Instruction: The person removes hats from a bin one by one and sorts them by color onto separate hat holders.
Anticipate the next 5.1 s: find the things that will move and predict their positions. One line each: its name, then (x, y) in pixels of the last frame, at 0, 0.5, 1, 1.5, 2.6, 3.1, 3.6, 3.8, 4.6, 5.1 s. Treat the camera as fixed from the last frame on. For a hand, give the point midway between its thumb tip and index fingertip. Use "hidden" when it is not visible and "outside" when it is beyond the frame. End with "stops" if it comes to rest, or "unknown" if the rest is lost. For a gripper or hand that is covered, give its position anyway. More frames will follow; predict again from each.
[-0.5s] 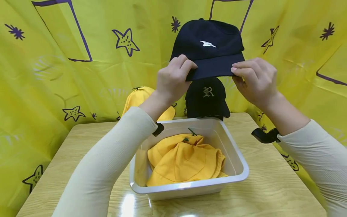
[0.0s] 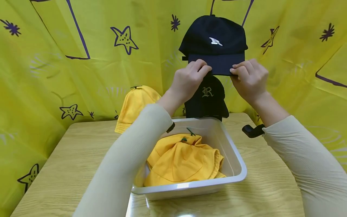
black baseball cap with white R: (214, 46) (208, 64) (206, 78) (207, 85) (206, 86) (206, 88) (206, 93) stops
left hand: (209, 67) (203, 83) (203, 94) (207, 102) (203, 103) (207, 106) (205, 108) (204, 109) (203, 114) (200, 112)
right hand: (239, 67) (227, 80) (224, 94) (227, 100) (231, 91) (232, 96) (230, 100) (230, 100) (232, 98) (234, 94)

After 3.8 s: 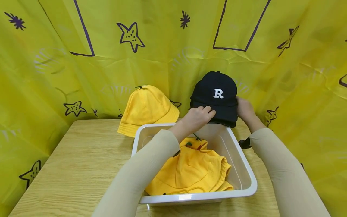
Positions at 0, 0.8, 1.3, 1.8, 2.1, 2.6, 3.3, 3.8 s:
left hand: (213, 113) (211, 119) (209, 116) (196, 121) (183, 123) (164, 136) (153, 173) (151, 175)
right hand: (239, 103) (242, 102) (245, 99) (237, 101) (229, 109) (214, 111) (187, 122) (175, 138)

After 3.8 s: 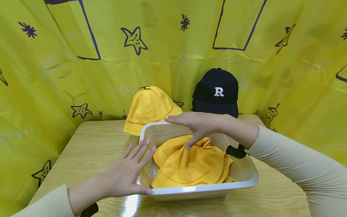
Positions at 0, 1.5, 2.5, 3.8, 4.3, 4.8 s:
yellow bucket hat with green sprout: (192, 165) (191, 167) (195, 155) (167, 135) (172, 139) (167, 126)
right hand: (178, 135) (191, 155) (203, 140) (203, 117) (202, 115) (208, 108)

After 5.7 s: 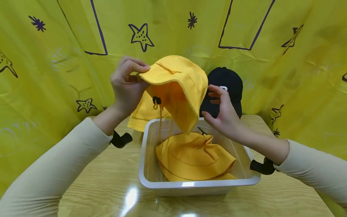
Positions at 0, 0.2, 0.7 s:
yellow bucket hat with green sprout: (176, 87) (174, 72) hidden
left hand: (152, 69) (148, 56) unknown
right hand: (207, 100) (198, 110) unknown

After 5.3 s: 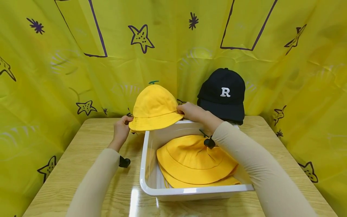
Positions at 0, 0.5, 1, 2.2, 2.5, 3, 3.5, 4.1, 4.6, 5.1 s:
yellow bucket hat with green sprout: (195, 159) (195, 159) (195, 159) (195, 159) (195, 159) (195, 159) (195, 159) (195, 163) (197, 161) (198, 141)
left hand: (135, 121) (130, 121) (129, 135) (164, 170) (166, 172) (166, 172) (164, 171) stops
right hand: (185, 115) (186, 116) (188, 116) (186, 138) (184, 140) (189, 150) (189, 149) (191, 147) (194, 145) (204, 126)

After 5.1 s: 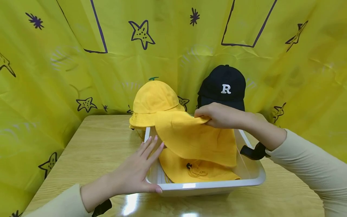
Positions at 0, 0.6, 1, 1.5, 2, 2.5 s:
yellow bucket hat with green sprout: (200, 137) (190, 128) (184, 130) (186, 113) (189, 102) (180, 73)
left hand: (165, 165) (159, 147) (167, 128) (166, 106) (163, 76) (150, 45)
right hand: (205, 123) (208, 109) (203, 108) (209, 99) (217, 87) (193, 124)

